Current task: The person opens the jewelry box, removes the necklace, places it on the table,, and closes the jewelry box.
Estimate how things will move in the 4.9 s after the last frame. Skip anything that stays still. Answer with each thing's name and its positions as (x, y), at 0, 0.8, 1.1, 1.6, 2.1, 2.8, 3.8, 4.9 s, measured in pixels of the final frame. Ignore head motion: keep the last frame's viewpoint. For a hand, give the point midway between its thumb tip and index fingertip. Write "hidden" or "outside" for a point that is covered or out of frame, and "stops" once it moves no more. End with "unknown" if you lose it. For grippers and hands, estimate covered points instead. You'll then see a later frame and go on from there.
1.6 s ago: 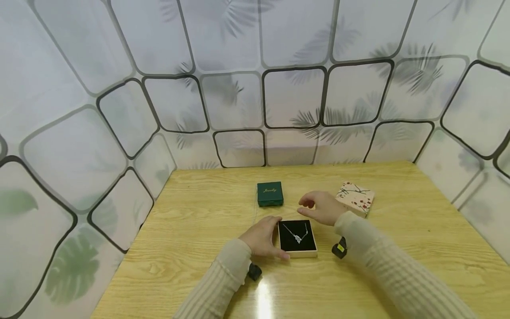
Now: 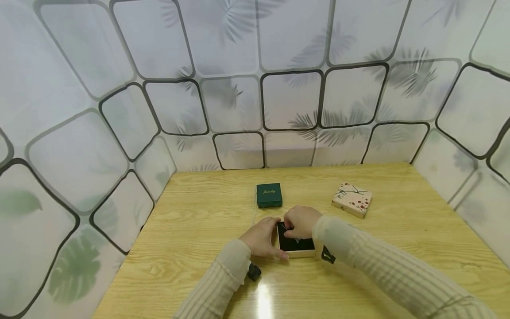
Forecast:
silver pendant necklace: (297, 239) (296, 238) (295, 238) (292, 232) (291, 231) (294, 232) (296, 230) (300, 223)
right hand: (287, 233) (290, 232) (291, 233) (293, 234) (292, 234) (291, 226) (291, 222) (293, 212)

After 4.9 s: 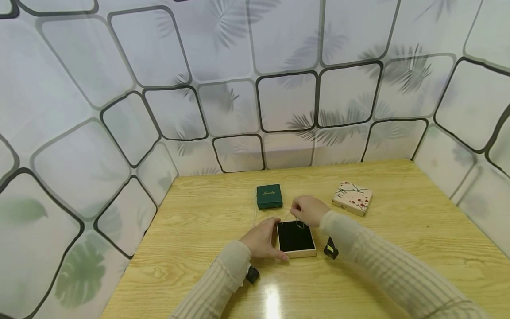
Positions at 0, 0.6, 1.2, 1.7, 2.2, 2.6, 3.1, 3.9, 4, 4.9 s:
silver pendant necklace: (299, 222) (300, 220) (303, 218) (307, 216) (310, 214) (311, 213) (312, 211) stops
right hand: (292, 213) (297, 208) (300, 208) (306, 206) (310, 203) (311, 201) (314, 197) (318, 195) stops

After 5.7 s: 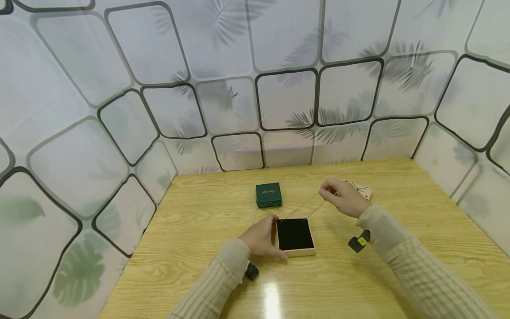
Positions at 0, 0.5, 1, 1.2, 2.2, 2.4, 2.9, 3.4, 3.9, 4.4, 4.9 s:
silver pendant necklace: (315, 208) (316, 207) (317, 207) (316, 208) (299, 224) (286, 220) (286, 222) hidden hidden hidden (293, 220)
right hand: (320, 194) (322, 192) (322, 193) (317, 195) (288, 216) (286, 219) (284, 219) (282, 218) (281, 216) (281, 215) (284, 213)

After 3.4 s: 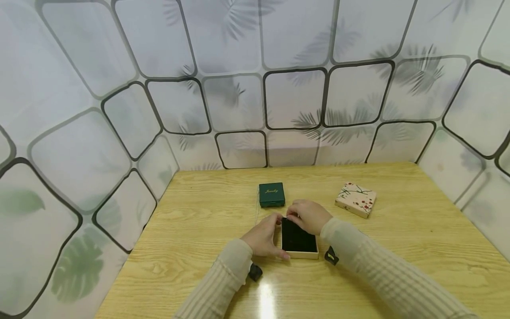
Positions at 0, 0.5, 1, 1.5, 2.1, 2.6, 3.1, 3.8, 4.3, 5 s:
silver pendant necklace: hidden hidden hidden (298, 222) (306, 220) (310, 213) (317, 209) (324, 203) (336, 195) (335, 195)
right hand: (287, 219) (285, 217) (286, 215) (288, 213) (298, 206) (308, 202) (317, 199) (328, 192) (335, 186) (335, 188)

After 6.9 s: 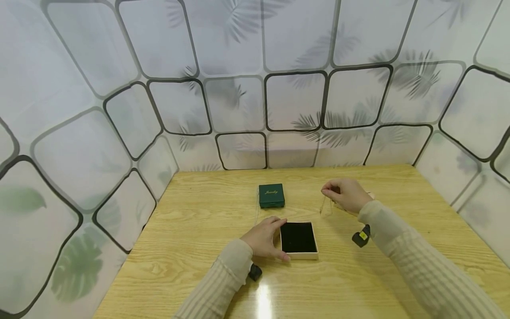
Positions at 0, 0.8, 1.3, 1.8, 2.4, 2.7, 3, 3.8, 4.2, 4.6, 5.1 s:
silver pendant necklace: (325, 204) (321, 198) (320, 181) (318, 182) (316, 172) (317, 170) (316, 169) (315, 173) (316, 182) (316, 194) (314, 198)
right hand: (322, 193) (322, 175) (321, 162) (319, 158) (322, 152) (322, 150) (321, 146) (320, 157) (321, 172) (322, 192) (320, 208)

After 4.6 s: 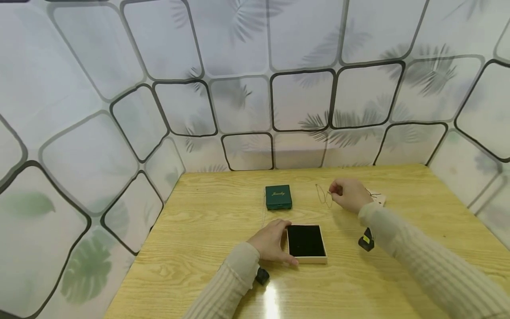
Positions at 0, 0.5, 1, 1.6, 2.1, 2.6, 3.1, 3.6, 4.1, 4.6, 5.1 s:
silver pendant necklace: (324, 196) (322, 201) (323, 205) stops
right hand: (331, 194) (329, 210) (330, 222) (332, 230) (331, 227) (351, 202) (369, 200) (358, 204) (318, 230) (312, 240) unknown

